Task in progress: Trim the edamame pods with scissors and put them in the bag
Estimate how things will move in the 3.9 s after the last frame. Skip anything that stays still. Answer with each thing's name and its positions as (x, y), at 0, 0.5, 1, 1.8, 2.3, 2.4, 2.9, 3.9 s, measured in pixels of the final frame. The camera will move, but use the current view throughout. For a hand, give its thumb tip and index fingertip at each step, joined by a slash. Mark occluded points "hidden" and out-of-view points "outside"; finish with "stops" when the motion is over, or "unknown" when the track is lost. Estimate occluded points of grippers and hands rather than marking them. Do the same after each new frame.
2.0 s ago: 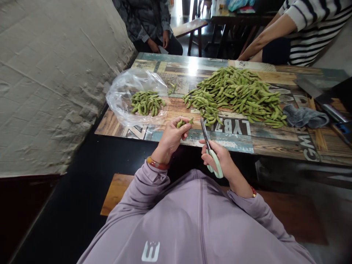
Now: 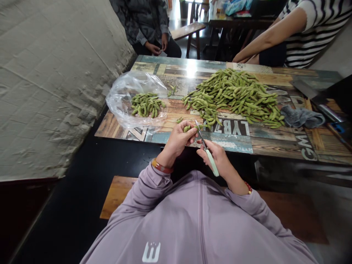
scissors with mint green handles: (207, 150) (205, 150) (209, 148) (208, 147) (204, 150) (204, 150) (204, 150) (212, 140)
small handful of green edamame pods: (188, 129) (186, 130) (179, 125) (169, 125) (176, 129) (177, 130) (184, 133) (139, 96)
left hand: (201, 128)/(194, 130) (201, 129)/(192, 131) (192, 123)/(185, 124) (180, 126)/(176, 124) (189, 129)/(184, 128) (191, 129)/(185, 129) (199, 132)/(192, 132) (150, 94)/(145, 90)
right hand: (196, 150)/(196, 145) (195, 151)/(198, 152) (200, 145)/(198, 141) (199, 146)/(197, 142) (195, 152)/(194, 144) (194, 153)/(194, 143) (193, 152)/(194, 144) (206, 140)/(201, 136)

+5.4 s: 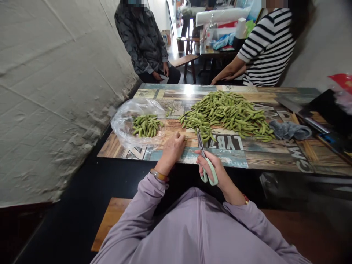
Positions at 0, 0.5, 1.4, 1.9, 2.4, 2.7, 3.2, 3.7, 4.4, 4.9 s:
scissors with mint green handles: (205, 158) (204, 159) (202, 161) (201, 161) (198, 161) (200, 159) (231, 147) stops
green edamame pod: (178, 136) (187, 146) (188, 143) (186, 144) (186, 143) (186, 144) hidden hidden hidden hidden
green edamame pod: (178, 137) (178, 137) (178, 137) (178, 137) (178, 137) (178, 137) (178, 137) (178, 137) (177, 135) (186, 131)
left hand: (184, 141)/(184, 143) (192, 141)/(188, 142) (191, 142)/(188, 142) (190, 143)/(188, 144) (191, 142)/(186, 143) (190, 141)/(186, 142) (191, 142)/(191, 147) (201, 141)/(200, 143) (180, 138)/(178, 138) (188, 130)/(183, 134)
right hand: (198, 156)/(195, 154) (197, 156)/(194, 154) (194, 164)/(192, 155) (191, 163)/(191, 159) (191, 162)/(189, 157) (192, 158)/(191, 156) (230, 141)/(223, 140) (231, 143)/(223, 140) (230, 143)/(223, 140) (227, 143)/(221, 140)

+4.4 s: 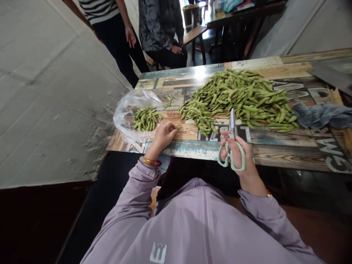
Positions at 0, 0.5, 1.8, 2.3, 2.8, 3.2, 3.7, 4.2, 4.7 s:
scissors with mint green handles: (232, 142) (229, 143) (201, 160) (197, 157) (199, 158) (200, 159) (198, 160) (199, 161) (203, 156)
green edamame pod: (174, 128) (179, 125) (186, 132) (185, 135) (186, 138) (187, 137) (186, 138) (186, 140) (183, 138)
left hand: (177, 131)/(175, 132) (180, 125)/(177, 128) (184, 134)/(185, 132) (184, 135)/(186, 134) (189, 140)/(188, 141) (187, 137)/(188, 139) (188, 140)/(187, 142) (189, 142)/(187, 144) (185, 137)/(185, 138)
right hand: (228, 138)/(222, 133) (224, 138)/(220, 133) (191, 164)/(191, 155) (187, 158)/(190, 151) (188, 161)/(191, 157) (189, 162)/(192, 157) (188, 165)/(193, 159) (188, 162)/(192, 156) (191, 157)/(194, 149)

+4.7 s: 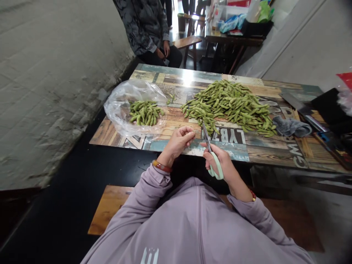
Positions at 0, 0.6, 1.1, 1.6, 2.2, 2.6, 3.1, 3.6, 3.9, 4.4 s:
scissors with mint green handles: (211, 153) (204, 153) (204, 152) (204, 153) (204, 150) (231, 139) (230, 140) (226, 147) (219, 151) (213, 153)
green edamame pod: hidden hidden hidden hidden hidden hidden (209, 129) (202, 130) (199, 135) (202, 134)
left hand: (198, 133)/(194, 134) (198, 132)/(192, 133) (198, 132)/(192, 134) (197, 131)/(191, 134) (195, 131)/(190, 133) (195, 124)/(191, 129) (209, 125)/(207, 128) (204, 127)/(197, 129) (204, 132)/(200, 131) (205, 136)/(199, 137)
right hand: (202, 152)/(200, 146) (196, 156)/(194, 148) (196, 153)/(194, 147) (196, 155)/(193, 148) (198, 148)/(196, 145) (231, 133)/(221, 132) (229, 134)/(219, 132) (222, 146)/(214, 140) (213, 152)/(208, 145) (204, 159)/(201, 151)

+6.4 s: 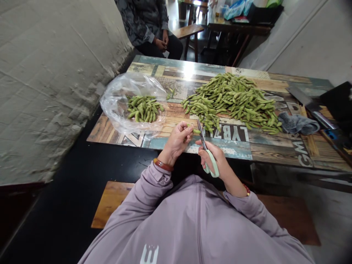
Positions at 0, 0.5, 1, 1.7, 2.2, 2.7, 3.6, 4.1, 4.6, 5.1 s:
scissors with mint green handles: (206, 150) (207, 150) (206, 150) (208, 150) (229, 141) (233, 138) (231, 141) stops
green edamame pod: (195, 131) (195, 130) (195, 130) (194, 131) (184, 129) hidden hidden hidden hidden hidden
green edamame pod: hidden hidden hidden hidden hidden (212, 128) hidden hidden hidden (195, 127)
left hand: (196, 127)/(188, 129) (194, 127)/(187, 129) (194, 128)/(187, 129) (195, 128)/(187, 129) (191, 118)/(187, 122) (208, 129)/(213, 127) unknown
right hand: (199, 150)/(196, 144) (199, 152)/(195, 145) (198, 151)/(195, 146) (201, 148)/(197, 145) (233, 138)/(219, 134) (234, 134)/(222, 132) (232, 136)/(222, 134) (231, 136)/(221, 134) stops

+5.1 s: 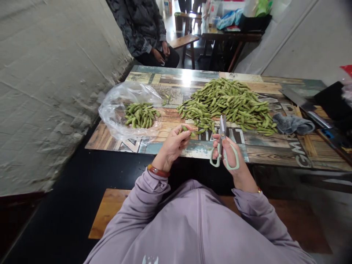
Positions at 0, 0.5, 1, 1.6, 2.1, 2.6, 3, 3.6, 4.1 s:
scissors with mint green handles: (223, 144) (221, 145) (206, 153) (202, 156) (203, 155) (203, 157) (199, 158) (197, 154) (197, 154)
green edamame pod: (189, 131) (187, 129) (188, 131) (184, 138) (185, 137) (183, 132) (184, 131) (184, 136) (183, 136)
left hand: (193, 133)/(191, 132) (190, 130)/(190, 131) (191, 132)/(189, 136) (194, 137)/(188, 142) (193, 136)/(189, 140) (183, 130)/(178, 131) (185, 133)/(178, 134) (189, 135)/(182, 137) (189, 136)/(182, 138)
right hand: (222, 139)/(214, 137) (219, 140)/(212, 138) (200, 154)/(196, 146) (194, 157)/(191, 150) (196, 152)/(191, 150) (197, 156)/(192, 151) (192, 158)/(190, 153) (188, 155)/(188, 150) (189, 152)/(188, 150)

